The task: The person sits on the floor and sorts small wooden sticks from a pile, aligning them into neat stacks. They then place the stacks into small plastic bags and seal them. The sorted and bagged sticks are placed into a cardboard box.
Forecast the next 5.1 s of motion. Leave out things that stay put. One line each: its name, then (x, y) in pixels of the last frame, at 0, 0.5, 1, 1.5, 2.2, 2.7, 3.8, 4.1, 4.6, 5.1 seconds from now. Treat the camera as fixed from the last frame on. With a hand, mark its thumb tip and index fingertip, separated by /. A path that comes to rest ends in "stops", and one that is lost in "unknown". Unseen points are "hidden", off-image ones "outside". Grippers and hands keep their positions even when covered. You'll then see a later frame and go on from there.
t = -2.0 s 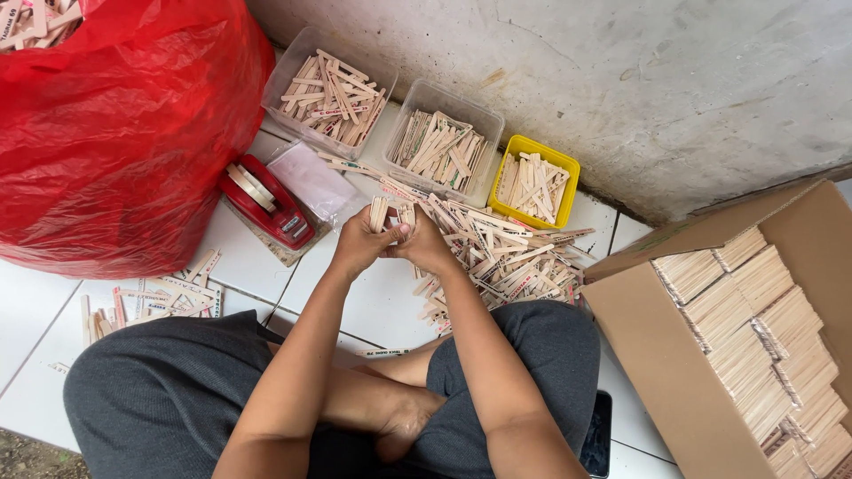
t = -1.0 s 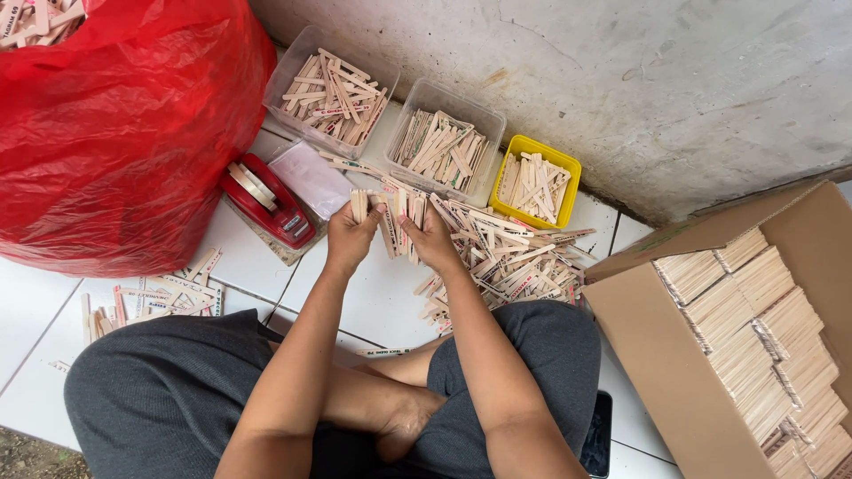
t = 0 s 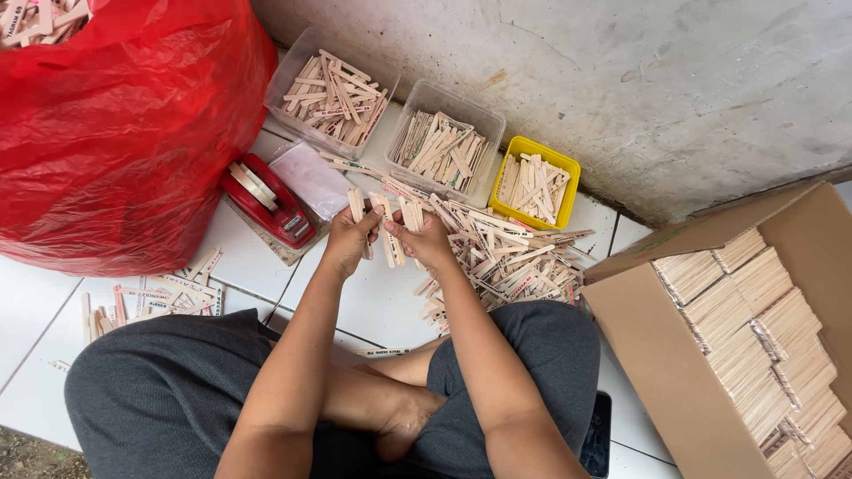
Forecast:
large bundle of wooden sticks: (358, 209) (358, 211) (360, 212) (362, 212) (359, 212) (357, 212) (367, 215) (369, 214) stops

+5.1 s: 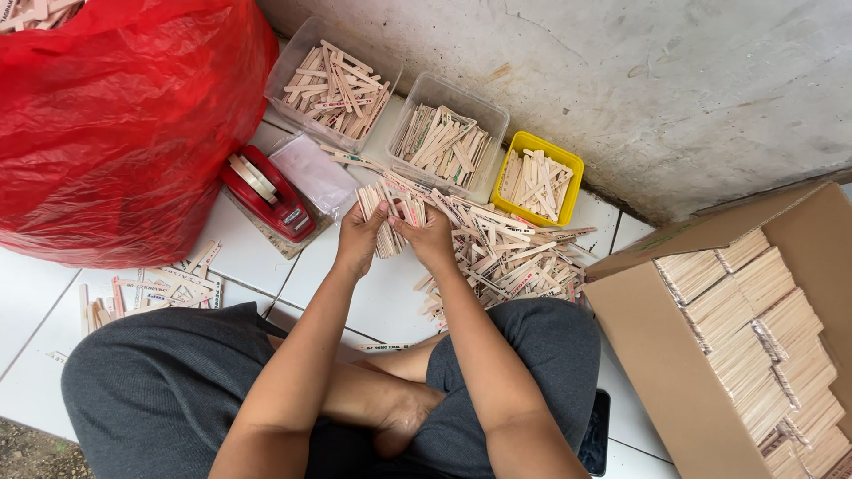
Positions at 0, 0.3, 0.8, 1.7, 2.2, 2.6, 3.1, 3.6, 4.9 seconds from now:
small bunch of printed wooden sticks: (410, 213) (411, 213) (410, 212) (406, 220) (408, 221) (400, 226) (396, 231) (398, 227) (408, 233)
left hand: (387, 199)/(388, 194) (389, 201)/(385, 196) (388, 199)/(380, 194) (385, 196)/(377, 191) (386, 195)/(379, 190) (372, 194)/(367, 186) (366, 192)/(372, 188) (367, 193)/(374, 192) (404, 221)/(394, 217)
right hand: (384, 219)/(393, 209) (387, 218)/(397, 218) (388, 218)/(398, 217) (386, 231)/(390, 212) (385, 230)/(385, 206) (374, 239)/(375, 208) (373, 244)/(373, 209) (372, 242)/(377, 215) (402, 236)/(412, 207)

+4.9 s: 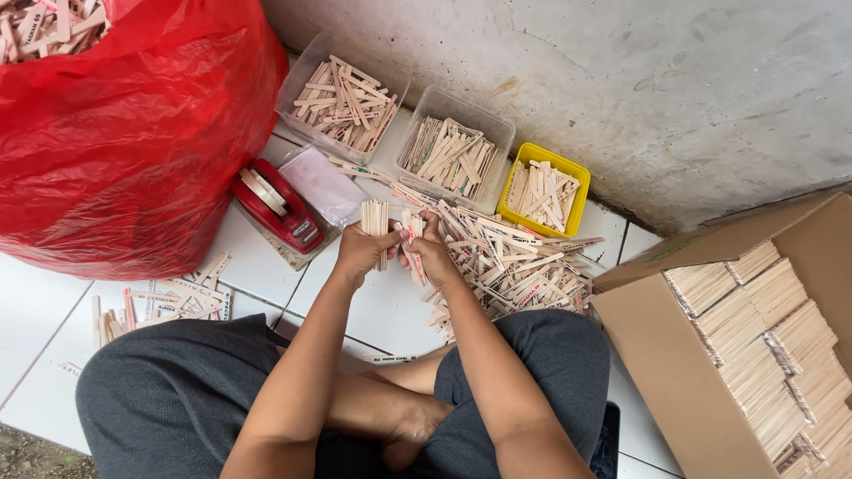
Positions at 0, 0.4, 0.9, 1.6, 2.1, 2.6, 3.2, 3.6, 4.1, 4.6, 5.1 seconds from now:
large bundle of wooden sticks: (374, 226) (362, 221) (366, 225) (347, 219) (328, 218) (334, 211) (367, 224) (365, 229) (367, 234) (381, 250) (375, 238)
small bunch of printed wooden sticks: (413, 243) (414, 244) (403, 246) (381, 254) (367, 258) (370, 255) (387, 282) stops
left hand: (409, 232)/(399, 228) (396, 223)/(387, 217) (399, 226)/(392, 216) (379, 234)/(373, 225) (363, 237)/(355, 229) (374, 221)/(366, 207) (396, 221)/(387, 219) (383, 217)/(376, 222) (390, 215)/(387, 221) (407, 239)/(405, 248) (389, 214)/(396, 225)
right hand: (407, 247)/(417, 218) (407, 243)/(406, 229) (398, 237)/(398, 217) (392, 245)/(395, 230) (396, 229)/(386, 225) (384, 244)/(379, 233) (391, 235)/(392, 220) (386, 249)/(381, 232) (387, 305)/(388, 209) (382, 303)/(405, 193) (380, 287)/(419, 192)

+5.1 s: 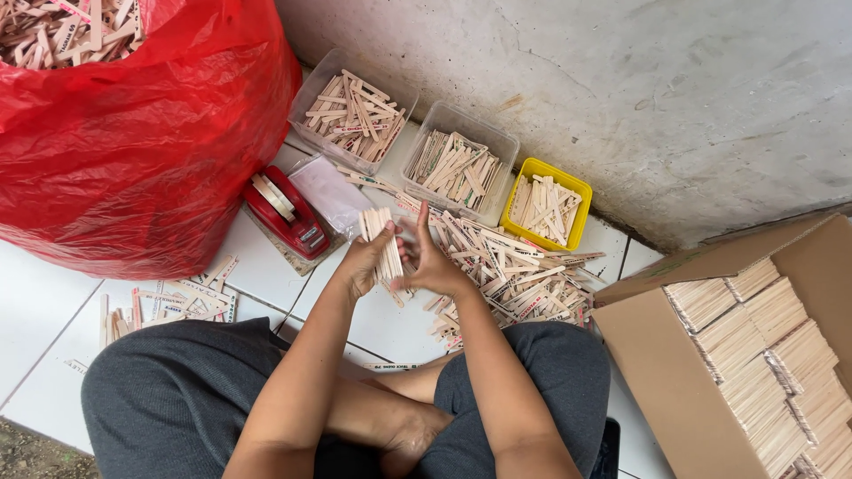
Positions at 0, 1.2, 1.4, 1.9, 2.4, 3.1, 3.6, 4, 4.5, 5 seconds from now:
large bundle of wooden sticks: (382, 245) (406, 253) (406, 258) (399, 259) (390, 255) (368, 233) (261, 222) (295, 208) (260, 196) (307, 195)
left hand: (397, 221)/(403, 233) (426, 251)/(427, 248) (423, 261)/(423, 257) (419, 255)/(417, 251) (409, 255)/(407, 258) (381, 215)/(380, 225) (289, 200)/(280, 213) (326, 199)/(316, 202) (284, 175)/(275, 185) (335, 204)/(324, 160)
right hand: (386, 292)/(427, 201) (405, 247)/(432, 191) (396, 245)/(413, 204) (391, 265)/(407, 207) (382, 301)/(394, 210) (378, 259)/(384, 235) (379, 212)/(388, 212) (391, 196)/(390, 184) (341, 195)/(371, 191) (366, 182)/(358, 174)

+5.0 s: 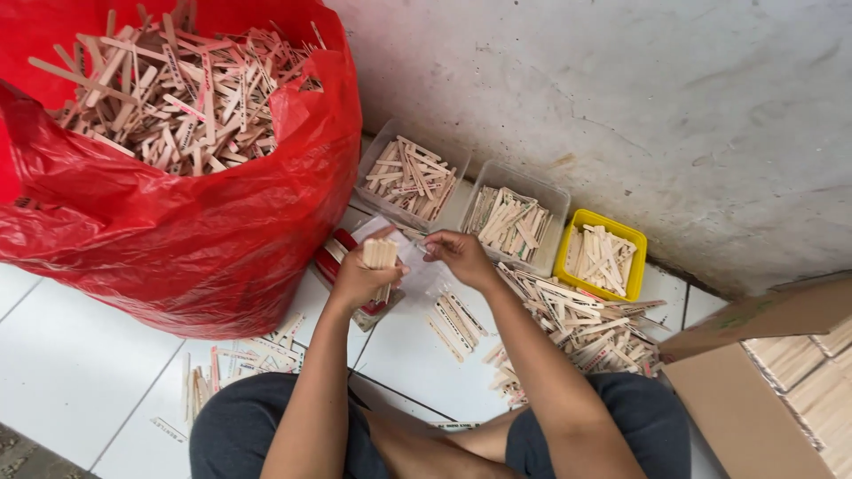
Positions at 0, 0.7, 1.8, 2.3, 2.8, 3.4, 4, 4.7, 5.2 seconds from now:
large bundle of wooden sticks: (379, 263) (410, 301) (403, 293) (421, 288) (430, 291) (462, 272) (479, 280) (481, 274) (482, 273)
small clear plastic bag: (415, 257) (446, 295) (428, 285) (431, 282) (416, 269) (416, 270) (417, 272) (419, 266) (422, 259)
left hand: (406, 271)/(393, 230) (445, 297)/(439, 285) (403, 266)/(411, 273) (411, 272)/(423, 273) (417, 264)/(419, 266) (402, 259)/(407, 255) (395, 253)/(390, 253) (415, 263)/(398, 255) (437, 274)/(407, 244)
right hand: (429, 246)/(422, 240) (450, 298)/(448, 292) (419, 306)/(439, 286) (437, 292)/(449, 286) (450, 281)/(452, 283) (481, 261)/(486, 266) (491, 254)/(499, 261) stops

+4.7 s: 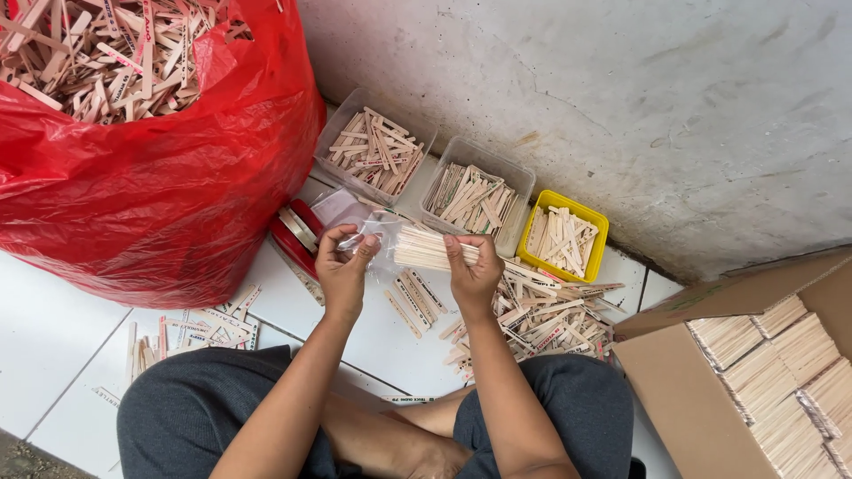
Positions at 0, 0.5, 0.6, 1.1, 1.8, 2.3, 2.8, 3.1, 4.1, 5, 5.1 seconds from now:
large bundle of wooden sticks: (435, 249) (437, 248) (436, 249) (414, 255) (392, 266) (350, 255) (355, 248) (353, 256) (317, 250) (328, 256) (342, 257)
small bunch of printed wooden sticks: (415, 301) (415, 301) (415, 301) (415, 301) (415, 301) (415, 301) (415, 301) (415, 301) (403, 291) stops
small clear plastic bag: (375, 239) (379, 233) (378, 234) (373, 243) (362, 253) (347, 243) (359, 244) (367, 253) (321, 254) (336, 261) (351, 264)
left hand: (371, 236)/(354, 227) (393, 249)/(364, 217) (394, 250)/(369, 218) (414, 262)/(392, 218) (369, 237)/(360, 232) (356, 230)/(350, 230) (368, 229)/(370, 232) (366, 236)/(366, 244) (329, 230)/(327, 237) (341, 236)/(333, 242) (356, 242)/(346, 245)
right hand: (445, 232)/(454, 240) (451, 232)/(458, 240) (452, 234)/(456, 242) (417, 245)/(429, 250) (405, 251)/(409, 261) (379, 285)/(378, 256) (384, 269)/(402, 266) (381, 273)/(390, 255) (408, 301)/(417, 295) (414, 278)/(409, 277) (414, 271)/(403, 271)

